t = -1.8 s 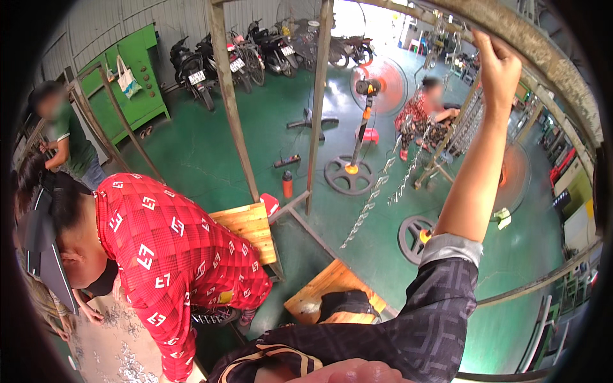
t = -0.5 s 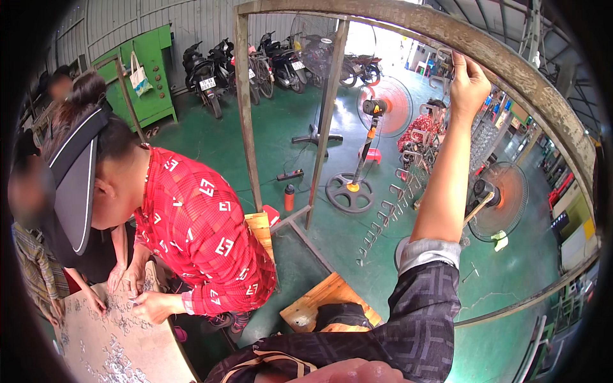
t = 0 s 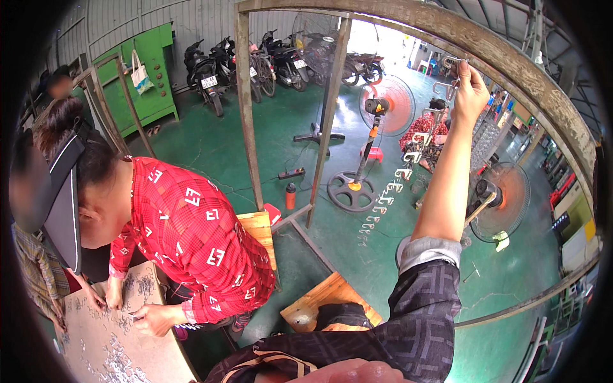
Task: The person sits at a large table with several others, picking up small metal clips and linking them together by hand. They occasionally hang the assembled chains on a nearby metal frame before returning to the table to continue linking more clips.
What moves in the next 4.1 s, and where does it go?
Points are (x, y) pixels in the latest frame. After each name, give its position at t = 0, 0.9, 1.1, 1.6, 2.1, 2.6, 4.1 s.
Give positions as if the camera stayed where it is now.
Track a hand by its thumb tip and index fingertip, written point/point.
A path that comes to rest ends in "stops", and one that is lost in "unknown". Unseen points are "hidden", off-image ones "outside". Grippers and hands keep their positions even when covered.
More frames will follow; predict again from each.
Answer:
long chain of metal clips: (404, 172) (422, 165) (418, 164) (411, 173) (411, 173) (411, 173) hidden
left hand: (201, 360)/(193, 358) (200, 366)/(192, 363) (200, 369)/(192, 366) outside outside outside outside
right hand: (462, 62)/(459, 61) (470, 54)/(463, 55) (467, 56)/(461, 56) (472, 63)/(464, 62) (481, 111)/(473, 103) (477, 186)/(463, 154) outside

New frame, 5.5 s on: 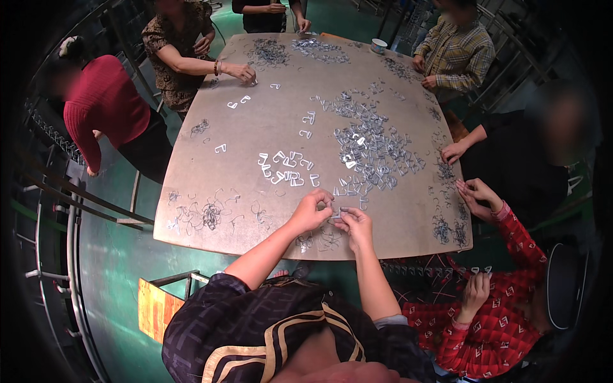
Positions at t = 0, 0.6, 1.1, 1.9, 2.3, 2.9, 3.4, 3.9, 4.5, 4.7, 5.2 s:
short chain of metal clips and wire hooks: (338, 214) (338, 214) (337, 220) (332, 219) (340, 200) (341, 204) (363, 215) (412, 279) (426, 365) (417, 381) outside
left hand: (331, 210)/(328, 209) (335, 216)/(332, 212) (331, 223)/(331, 218) (331, 221)/(329, 218) (338, 211)/(335, 207) (316, 202)/(315, 201) (298, 195)/(297, 196) (413, 274)/(414, 270) (427, 361)/(429, 361) (419, 378)/(420, 378) (398, 380)/(400, 382)
right hand: (340, 214)/(341, 208) (345, 219)/(338, 213) (342, 220)/(335, 216) (362, 206)/(367, 200) (348, 198)/(350, 190) (346, 206)/(348, 199) (363, 217)/(367, 211) (412, 283)/(426, 274) outside outside outside

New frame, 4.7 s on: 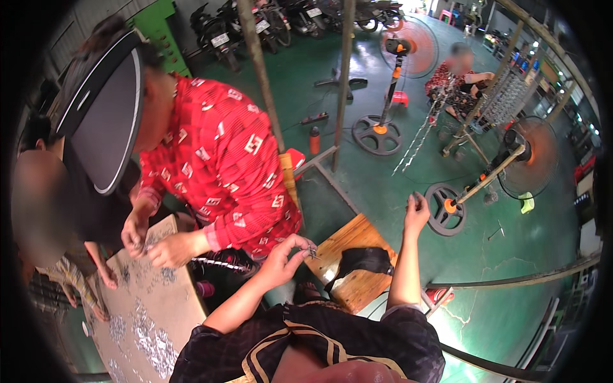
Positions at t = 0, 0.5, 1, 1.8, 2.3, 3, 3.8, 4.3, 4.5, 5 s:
long chain of metal clips: (426, 129) (426, 129) (426, 129) (438, 147) (435, 154) (432, 145) hidden hidden hidden hidden
short chain of metal clips and wire hooks: (312, 251) (340, 240) (338, 239) (390, 210) (400, 202) (403, 191) hidden hidden hidden hidden
left hand: (306, 253)/(306, 250) (334, 240)/(336, 236) (331, 238)/(334, 234) (389, 206)/(389, 204) (399, 201)/(397, 198) (362, 235)/(363, 230) (263, 321)/(261, 318) (237, 364)/(231, 364) (229, 367)/(219, 368) outside
right hand: (409, 197)/(414, 194) (413, 168)/(419, 152) (409, 164)/(411, 148) (406, 190)/(409, 193) (404, 197)/(409, 199) (406, 187)/(411, 186) (254, 296)/(249, 287) (208, 337)/(200, 333) (207, 335)/(200, 331) (225, 353)/(201, 348)

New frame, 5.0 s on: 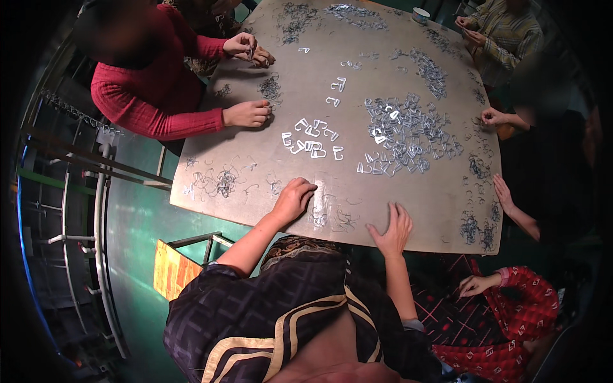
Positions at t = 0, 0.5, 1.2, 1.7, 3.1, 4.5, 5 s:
left hand: (311, 193)/(314, 188) (329, 220)/(337, 210) (294, 190)/(294, 171) (302, 187)/(298, 186) (310, 186)/(306, 185) (319, 182)/(317, 178) (325, 186)/(322, 183)
right hand: (370, 225)/(392, 204) (338, 223)/(341, 199) (339, 225)/(341, 208) (340, 225)/(350, 199) (356, 212)/(368, 198) (361, 176)/(367, 167) (361, 175)/(365, 164)

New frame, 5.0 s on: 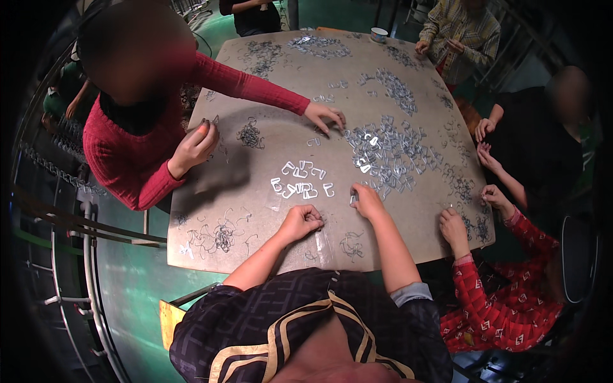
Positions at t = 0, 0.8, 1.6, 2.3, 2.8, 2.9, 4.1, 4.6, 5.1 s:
small bunch of linked metal clips: (353, 200) (339, 211) (314, 197) (340, 192) (342, 192) (342, 193) (290, 198) (314, 201) (312, 201)
left hand: (321, 223)/(318, 221) (335, 205)/(329, 204) (312, 202)/(307, 201) (302, 212)/(298, 211) (308, 215)/(306, 214) (310, 214)/(309, 213) (283, 198)/(283, 195) (310, 202)/(309, 198) (307, 204)/(306, 201)
right hand: (352, 205)/(354, 194) (344, 213)/(347, 210) (364, 195)/(364, 190) (345, 195)/(342, 186) (347, 197)/(348, 179) (347, 198)/(348, 179) (312, 191)/(313, 186) (335, 194)/(340, 192) (328, 194)/(329, 184)

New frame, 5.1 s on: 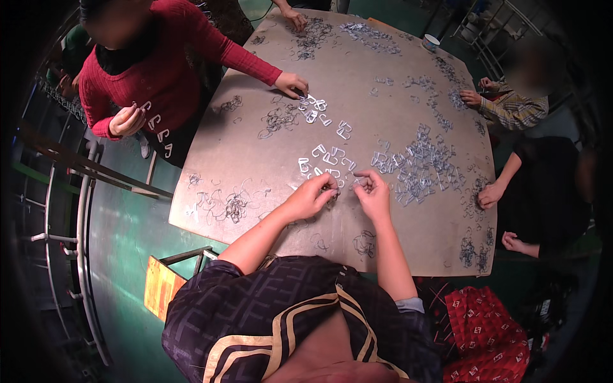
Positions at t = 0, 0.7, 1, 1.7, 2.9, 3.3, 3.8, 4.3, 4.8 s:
small bunch of linked metal clips: (338, 191) (355, 191) (358, 193) (349, 193) (336, 182) (348, 180) (372, 171) (355, 177) (343, 168)
left hand: (332, 193)/(332, 189) (304, 206)/(302, 203) (289, 220)/(290, 219) (343, 195)/(341, 191) (333, 185)/(332, 182) (339, 187)/(338, 183) (311, 223)/(308, 220) (345, 181)/(344, 175) (337, 167)/(334, 162)
right hand: (354, 187)/(357, 177) (355, 192)/(354, 181) (365, 192)/(366, 183) (353, 201)/(360, 183) (358, 171)/(361, 172) (356, 172)/(358, 173) (378, 170)/(381, 170) (363, 177)/(367, 176) (399, 175)/(410, 170)

